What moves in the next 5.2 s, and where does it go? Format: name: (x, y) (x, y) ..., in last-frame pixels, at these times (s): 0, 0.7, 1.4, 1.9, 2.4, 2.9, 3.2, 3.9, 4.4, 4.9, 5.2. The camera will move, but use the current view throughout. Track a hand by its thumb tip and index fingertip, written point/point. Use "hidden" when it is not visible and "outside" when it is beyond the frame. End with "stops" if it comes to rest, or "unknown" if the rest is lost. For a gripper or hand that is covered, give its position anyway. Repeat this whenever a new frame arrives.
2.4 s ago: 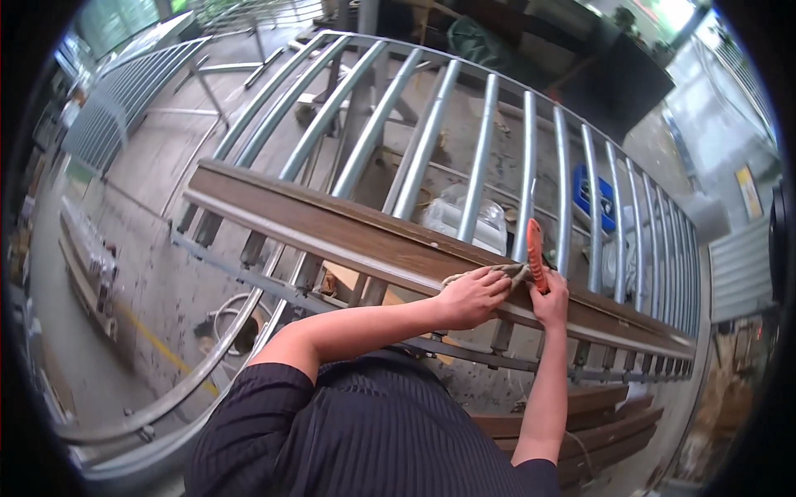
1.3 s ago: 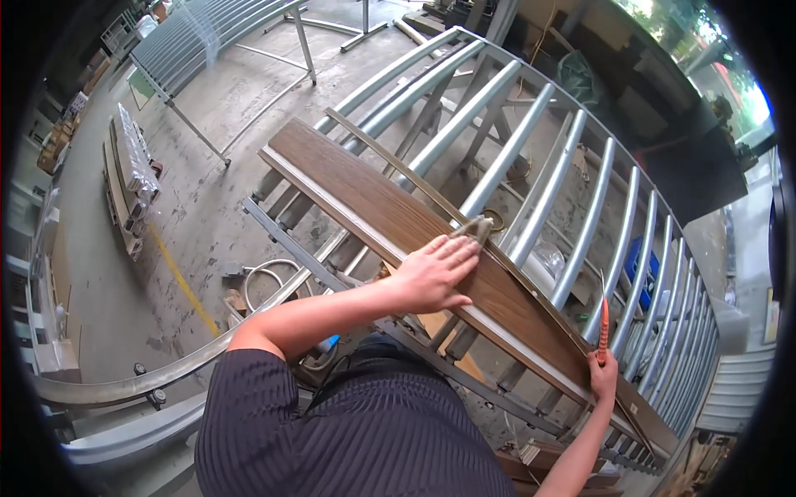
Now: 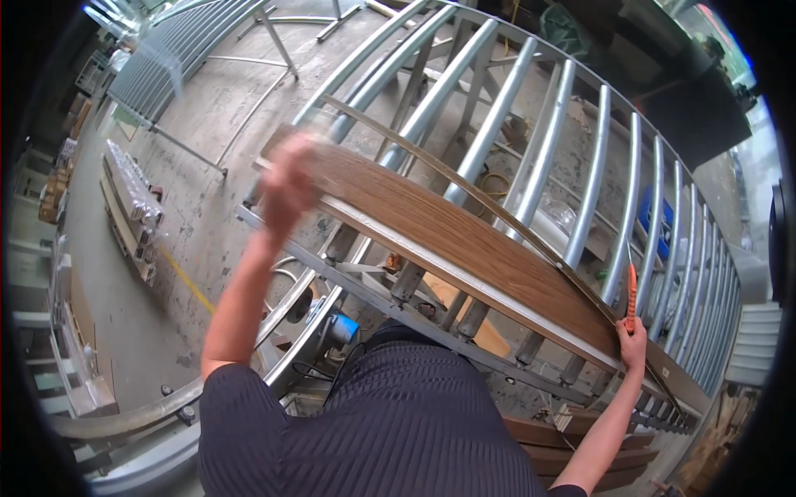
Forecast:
orange air blow gun: (632, 292) (631, 293) (639, 295) (638, 291) (640, 294) (655, 305) (671, 319) (700, 340) (710, 353) (727, 376) (750, 375)
beige cloth rag: (311, 132) (228, 172) (523, 349) (538, 298) (538, 301) (537, 292) (556, 297) (529, 317) (536, 320) (546, 324) (541, 317)
long thin brown trim strip: (560, 263) (560, 263) (607, 306) (634, 330) (646, 330) (648, 333) (646, 329) (663, 344) (670, 350) (700, 373) (724, 371)
left hand: (306, 162)/(318, 143) (225, 180)/(227, 158) (537, 316)/(550, 313) (562, 290)/(563, 276) (560, 286)/(566, 272) (560, 277)/(565, 262) (579, 281)/(580, 268) (550, 307)/(552, 298) (541, 305)/(546, 296) (545, 323)/(550, 319) (552, 310)/(555, 295)
right hand: (620, 325)/(624, 330) (620, 323)/(624, 329) (620, 324)/(629, 322) (616, 326)/(622, 321) (619, 325)/(624, 323) (637, 329)/(639, 332) (654, 334)/(653, 338) (680, 355)/(685, 356) (687, 373)/(692, 374) (712, 370)/(712, 370) (735, 377)/(735, 376)

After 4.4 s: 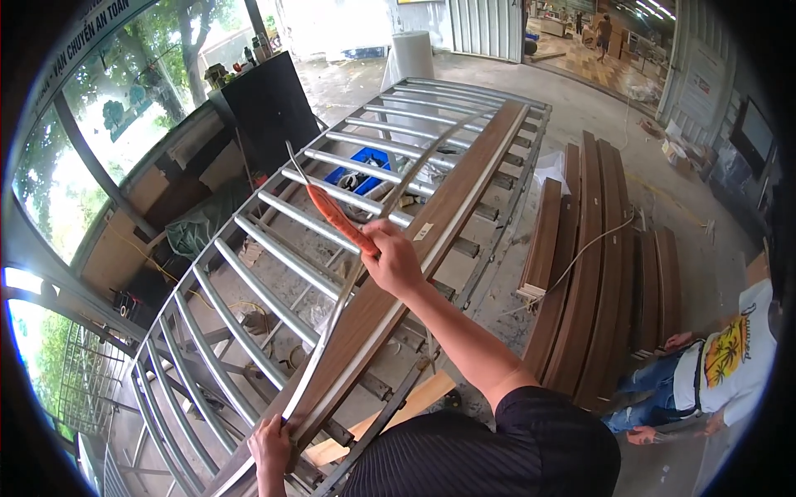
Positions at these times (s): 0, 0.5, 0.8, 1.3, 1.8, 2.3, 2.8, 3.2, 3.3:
orange air blow gun: (338, 219) (406, 136) (400, 89) (417, 131) (419, 155) (470, 157) (539, 272) (547, 335) (537, 338)
beige cloth rag: (276, 449) (263, 454) (264, 453) (252, 471) (249, 471) (246, 472) (243, 473) (246, 443) (248, 442)
long thin brown trim strip: (361, 263) (390, 203) (386, 156) (410, 194) (405, 221) (408, 244) (415, 233) stops
left hand: (286, 429)/(281, 423) (260, 456)/(263, 448) (254, 447)/(251, 439) (246, 473)/(248, 476) (244, 463)/(243, 466) (251, 464)/(245, 459) (218, 457)/(216, 451) (213, 432)/(224, 426) (217, 431)/(229, 426)
right hand: (367, 248)/(367, 239) (395, 173)/(398, 171) (402, 122)/(405, 119) (418, 159)/(421, 158) (420, 180)/(426, 182) (463, 182)/(470, 177) (525, 278)/(521, 280) (531, 334)/(527, 344) (525, 342)/(522, 353)

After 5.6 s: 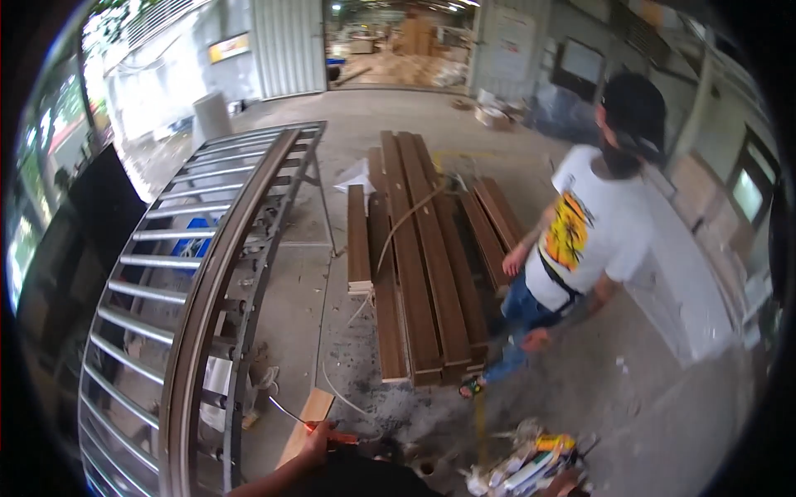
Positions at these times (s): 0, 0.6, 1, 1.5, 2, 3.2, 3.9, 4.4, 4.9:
orange air blow gun: (333, 435) (331, 384) (312, 357) (373, 308) (367, 291) (362, 241) (326, 274) (260, 293) (266, 299)
left hand: (328, 422)/(335, 425) (341, 378)/(349, 382) (319, 353)/(325, 356) (284, 338)/(283, 333) (280, 335)/(280, 331) (269, 331)/(271, 327) (273, 331)/(273, 327) (258, 278)/(258, 284) (260, 279)/(258, 285)
right hand: (471, 456)/(479, 458) (341, 412)/(341, 387) (322, 372)/(318, 349) (365, 323)/(373, 326) (357, 305)/(360, 311) (361, 240)/(344, 248) (318, 283)/(316, 293) (285, 325)/(285, 322) (286, 329)/(287, 329)

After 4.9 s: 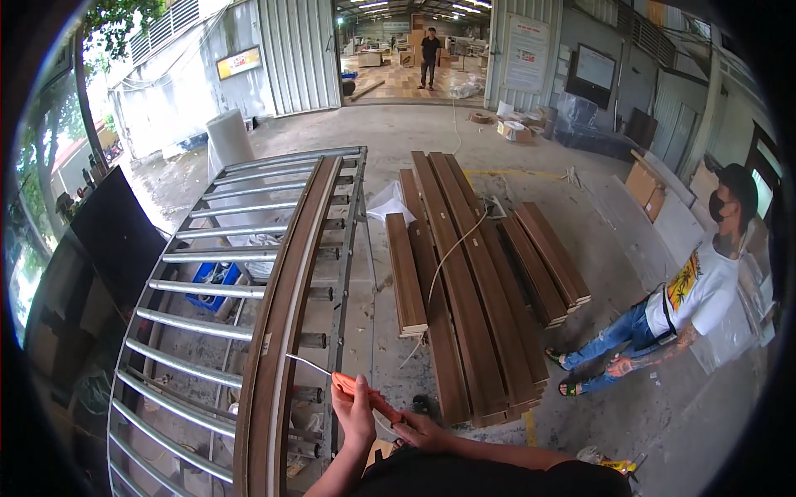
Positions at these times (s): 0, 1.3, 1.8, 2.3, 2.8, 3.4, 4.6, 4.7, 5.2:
orange air blow gun: (366, 396) (360, 380) (375, 385) (382, 401) (385, 409) (380, 411) (380, 414) (379, 414) (371, 414)
left hand: (360, 378)/(355, 383) (350, 366)/(352, 371) (368, 370)/(369, 370) (390, 394)/(377, 380) (397, 406)/(388, 389) (393, 410)/(388, 390) (391, 407)/(386, 396) (385, 405)/(382, 396) (376, 402)/(372, 390)
right hand: (394, 426)/(391, 422) (398, 411)/(401, 402) (408, 413)/(402, 420) (401, 427)/(404, 398) (396, 430)/(397, 407) (394, 433)/(398, 408) (391, 432)/(393, 410) (392, 434)/(391, 404) (392, 446)/(389, 411)

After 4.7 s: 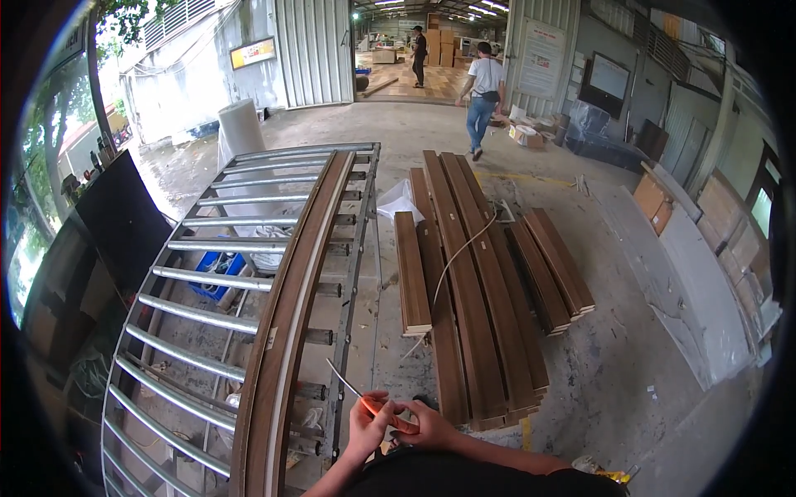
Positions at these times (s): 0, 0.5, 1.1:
orange air blow gun: (383, 414) (375, 414) (353, 405)
left hand: (391, 405)/(387, 396) (382, 401)/(379, 390) (349, 388)/(345, 388)
right hand: (395, 434)/(396, 404) (395, 446)/(393, 411) (395, 436)/(399, 423)

